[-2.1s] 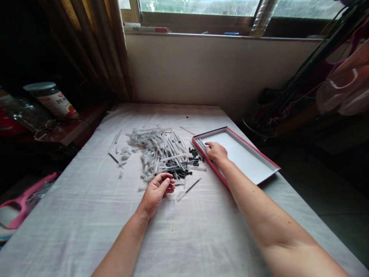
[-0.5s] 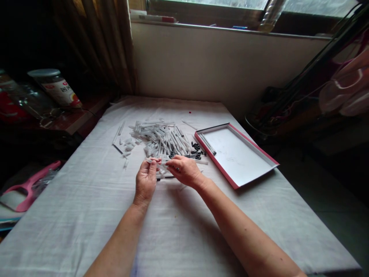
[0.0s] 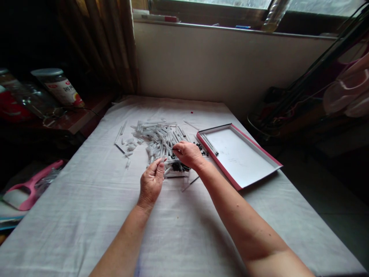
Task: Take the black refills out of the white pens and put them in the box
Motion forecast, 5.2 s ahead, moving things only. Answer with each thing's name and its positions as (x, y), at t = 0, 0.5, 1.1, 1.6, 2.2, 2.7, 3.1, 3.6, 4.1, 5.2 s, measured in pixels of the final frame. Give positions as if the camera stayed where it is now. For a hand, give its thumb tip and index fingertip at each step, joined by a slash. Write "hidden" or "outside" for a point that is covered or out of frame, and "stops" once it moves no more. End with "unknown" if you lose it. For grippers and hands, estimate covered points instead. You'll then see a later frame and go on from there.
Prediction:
white pen: (165, 161) (173, 161) (172, 164) (181, 162) (175, 162) (183, 170) (186, 172) stops
black refill: (175, 149) (189, 146) (177, 159) hidden hidden hidden hidden hidden hidden hidden
left hand: (166, 164)/(165, 160) (172, 170)/(171, 163) (172, 169)/(169, 165) (175, 172)/(175, 167) (167, 169)/(169, 165) (176, 175)/(177, 172) (179, 177)/(180, 173) stops
right hand: (174, 150)/(172, 151) (188, 144)/(187, 146) (175, 159)/(171, 159) (189, 157)/(186, 158) (184, 170)/(182, 168) (196, 169)/(194, 165) (195, 171)/(194, 168) (197, 170)/(195, 166) (196, 173)/(193, 170) (196, 174)/(193, 173)

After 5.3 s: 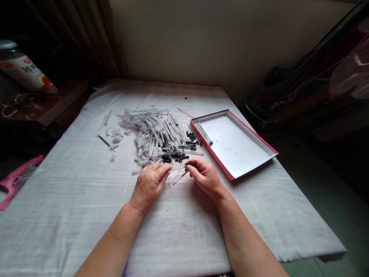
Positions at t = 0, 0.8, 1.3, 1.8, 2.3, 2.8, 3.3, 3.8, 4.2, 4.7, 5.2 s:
white pen: (177, 166) (177, 167) (179, 166) (181, 166) (178, 163) (182, 171) (188, 157) (181, 162) (176, 165) (178, 171) (175, 165)
left hand: (168, 173)/(171, 167) (168, 173)/(171, 168) (167, 170)/(165, 173) (165, 168)/(164, 172) (165, 169)/(163, 169) (169, 174)/(167, 173) (157, 164)/(155, 160) (156, 161)/(156, 159) (160, 164)/(160, 164) (171, 170)/(168, 170) (166, 163)/(163, 160)
right hand: (187, 167)/(184, 167) (187, 168)/(185, 167) (192, 163)/(190, 163) (194, 160)/(193, 163) (187, 167)/(187, 156) (183, 173)/(181, 169) (190, 165)/(186, 163) (186, 168)/(182, 167) (183, 170)/(180, 169) (181, 174)/(177, 174) (183, 170)/(178, 168)

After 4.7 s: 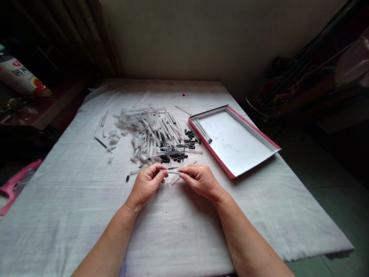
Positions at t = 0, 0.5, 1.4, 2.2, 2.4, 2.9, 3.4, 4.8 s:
white pen: (173, 172) (169, 168) (201, 127) (201, 129) (204, 130) stops
left hand: (168, 170)/(166, 171) (163, 164)/(161, 160) (163, 164)/(164, 162) (161, 163)/(161, 161) (161, 163)/(162, 162) (161, 164)/(162, 162) (161, 164)/(162, 162) (156, 164)/(157, 159)
right hand: (180, 174)/(175, 174) (181, 169)/(176, 167) (205, 128)/(203, 126) (209, 131)/(204, 128) (209, 131)/(204, 128) (209, 129)/(204, 126) (185, 138)/(187, 139) (186, 169)/(185, 172)

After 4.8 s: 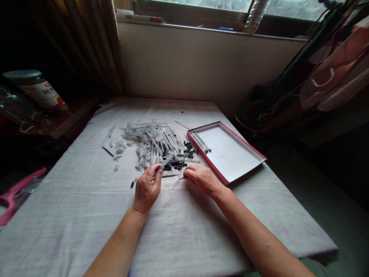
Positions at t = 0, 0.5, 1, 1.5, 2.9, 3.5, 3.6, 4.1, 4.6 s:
white pen: (167, 161) (174, 168) (176, 169) (168, 164) (178, 172) (179, 174) stops
black refill: (182, 178) (204, 153) (193, 156) hidden hidden hidden hidden hidden hidden
left hand: (160, 171)/(161, 167) (166, 174)/(168, 171) (168, 175)/(169, 171) (162, 171)/(164, 167) (168, 176)/(171, 172) (170, 177)/(173, 173) stops
right hand: (186, 176)/(185, 179) (199, 156)/(199, 157) (185, 161)/(183, 161) (189, 164)/(186, 163) (188, 171)/(186, 169) (188, 170)/(187, 175) (188, 170)/(188, 177) (189, 170)/(187, 174) (189, 171)/(189, 178)

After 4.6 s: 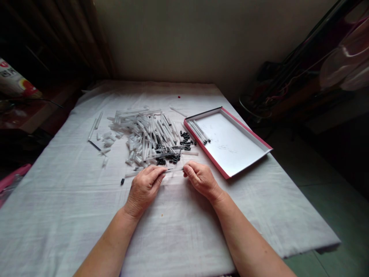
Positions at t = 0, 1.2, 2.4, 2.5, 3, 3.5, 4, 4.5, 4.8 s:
white pen: (174, 171) (173, 170) (173, 172) (173, 170) (174, 169) (170, 173) (175, 161) (172, 167) (168, 169)
left hand: (163, 175)/(167, 170) (163, 175)/(167, 171) (166, 177)/(167, 172) (164, 175)/(165, 173) (164, 175)/(164, 175) (142, 168)/(142, 168) (140, 168)/(141, 166) (146, 163)/(144, 162) (147, 163)/(143, 163)
right hand: (184, 167)/(184, 174) (183, 169)/(182, 171) (183, 168)/(180, 170) (186, 165)/(183, 166) (189, 159)/(186, 160) (186, 164)/(189, 167) (187, 164)/(183, 159) (189, 167)/(182, 168) (185, 168)/(179, 169)

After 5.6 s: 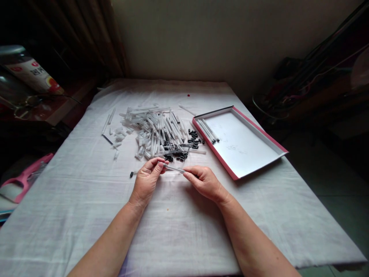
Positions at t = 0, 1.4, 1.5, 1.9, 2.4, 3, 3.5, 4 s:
white pen: (174, 168) (210, 126) (210, 126) (210, 129) stops
white pen: (197, 152) (197, 152) (197, 152) (197, 152) (197, 152) (194, 153) (203, 136) (166, 162)
left hand: (165, 162)/(164, 161) (146, 153)/(140, 142) (146, 153)/(140, 143) (143, 152)/(139, 143) (140, 153)/(136, 145) (141, 154)/(138, 145) (154, 160)/(154, 151) (155, 160)/(160, 159)
right hand: (183, 174)/(177, 174) (214, 130)/(211, 127) (214, 130)/(210, 127) (213, 130)/(208, 127) (217, 129)/(211, 126) (202, 156)/(202, 156) (214, 139)/(213, 136) (182, 164)/(178, 160)

